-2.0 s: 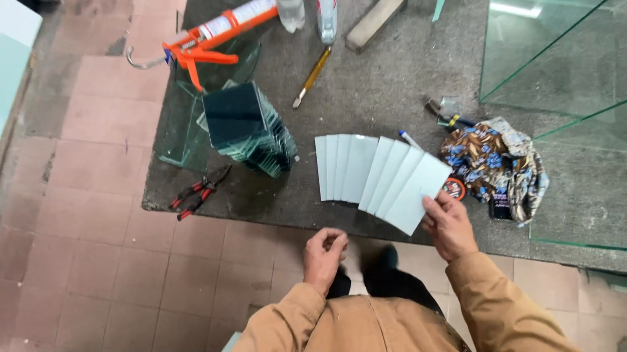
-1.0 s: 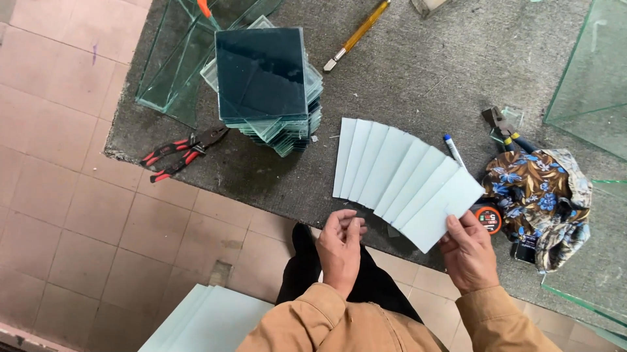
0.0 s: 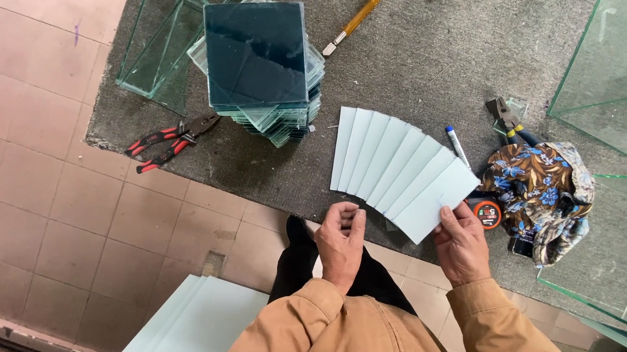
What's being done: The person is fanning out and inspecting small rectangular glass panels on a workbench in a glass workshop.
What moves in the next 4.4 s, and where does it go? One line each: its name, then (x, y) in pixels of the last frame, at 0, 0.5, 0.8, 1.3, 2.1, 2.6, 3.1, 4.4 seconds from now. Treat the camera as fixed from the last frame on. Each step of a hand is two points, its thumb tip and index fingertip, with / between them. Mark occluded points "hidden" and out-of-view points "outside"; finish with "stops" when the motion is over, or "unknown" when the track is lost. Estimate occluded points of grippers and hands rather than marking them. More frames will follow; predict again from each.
left hand: (359, 212)/(356, 208) (378, 207)/(378, 218) stops

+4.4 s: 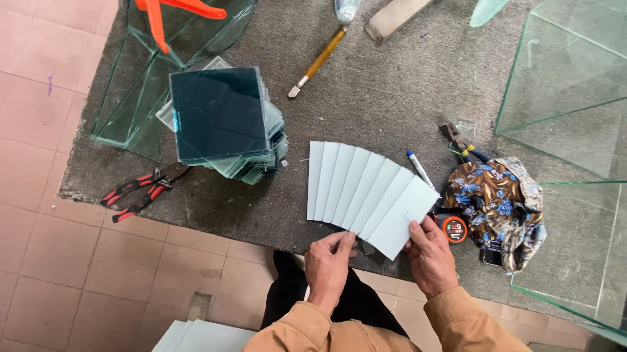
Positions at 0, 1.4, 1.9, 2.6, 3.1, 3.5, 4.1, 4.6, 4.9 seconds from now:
fan of white glass panels with a pen mark: (391, 207) hidden hidden (303, 275) (324, 270) (295, 277) (278, 286) (298, 282) (304, 291)
small clear glass piece: (465, 130) (465, 130) (459, 130) (415, 228) (399, 232) (399, 231) (401, 229) hidden hidden
small clear glass piece: hidden hidden hidden (480, 133) (480, 133) (480, 133) (451, 128) (407, 226) (397, 227)
right hand: (413, 222)/(406, 210) (442, 191)/(437, 195) (452, 132)/(470, 138) (414, 226)/(422, 231) (402, 234)/(410, 241) (415, 242)/(422, 239) (446, 131)/(457, 131) (395, 228)/(407, 233) (385, 232)/(397, 238)

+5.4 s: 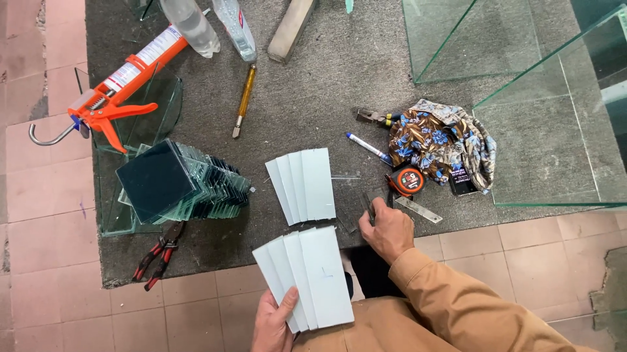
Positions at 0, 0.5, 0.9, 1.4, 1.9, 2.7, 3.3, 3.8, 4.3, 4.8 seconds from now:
fan of white glass panels with a pen mark: (305, 278) (313, 242) (363, 238) (357, 193) (355, 189) stops
left hand: (294, 287)/(295, 273) (302, 249)/(303, 235) (344, 239)/(348, 224) (354, 224)/(356, 220) (350, 215)/(350, 226) (350, 213)/(354, 226) (350, 213)/(350, 229) (351, 214)/(347, 234) (353, 216)/(352, 227) (351, 214)/(355, 217)
right hand: (366, 214)/(377, 216) (376, 213)/(385, 212) (395, 223)/(381, 213) (386, 185)/(379, 182) (382, 179)/(378, 179) (376, 172)/(375, 179) stops

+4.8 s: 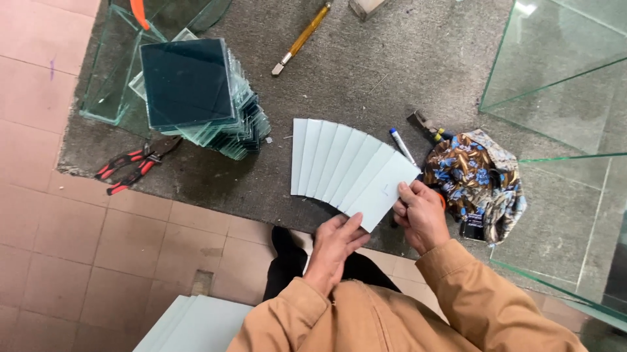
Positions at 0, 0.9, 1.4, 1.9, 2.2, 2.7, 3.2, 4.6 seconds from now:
orange and black tape measure: (439, 199) (426, 201) (458, 205) stops
right hand: (401, 180)/(399, 188) (418, 216)/(432, 187) (381, 217)/(402, 209) (385, 218)/(397, 217) (387, 216)/(394, 220) (387, 218)/(392, 214) (388, 226)/(394, 215) (388, 210)/(389, 208)

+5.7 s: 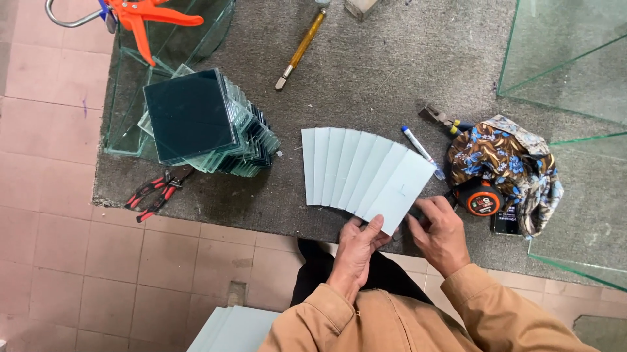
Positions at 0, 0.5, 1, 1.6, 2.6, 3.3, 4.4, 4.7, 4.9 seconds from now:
fan of white glass panels with a pen mark: (389, 184) (390, 183) (388, 184) (389, 182) (387, 183) (391, 184) (420, 51) (416, 53) (410, 58)
left hand: (385, 211)/(381, 212) (385, 216)/(381, 212) (384, 215)/(388, 209) (378, 212)/(385, 214) (371, 213)/(375, 208) (375, 214)/(373, 209) (355, 217)/(359, 222) (319, 200)/(312, 199) (323, 192)/(309, 187)
right hand: (409, 215)/(412, 206) (413, 213)/(411, 207) (415, 214)/(413, 208) (415, 214)/(414, 208) (416, 214)/(414, 206) (438, 210)/(447, 195) (433, 71)/(433, 67) (428, 76)/(438, 73) (421, 80)/(431, 91)

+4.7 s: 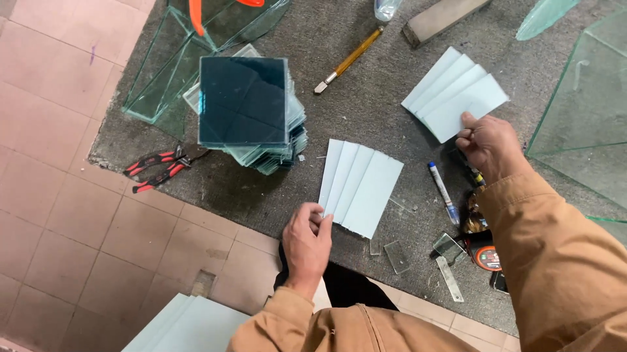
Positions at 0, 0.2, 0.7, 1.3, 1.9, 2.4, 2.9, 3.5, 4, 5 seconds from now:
left hand: (331, 217)/(323, 214) (335, 209)/(323, 200) (355, 207)/(332, 196) (353, 205)/(333, 194) (353, 205)/(332, 194) (365, 201)/(380, 171) (362, 201)/(379, 169) (350, 201)/(363, 170) stops
right hand: (462, 119)/(473, 120) (456, 123)/(464, 135) (379, 223)/(379, 230) (371, 223)/(370, 235) (371, 219)/(372, 231) (374, 219)/(373, 231) (376, 217)/(376, 232) (378, 217)/(374, 223) (376, 210)/(374, 222) (383, 212)/(379, 223)

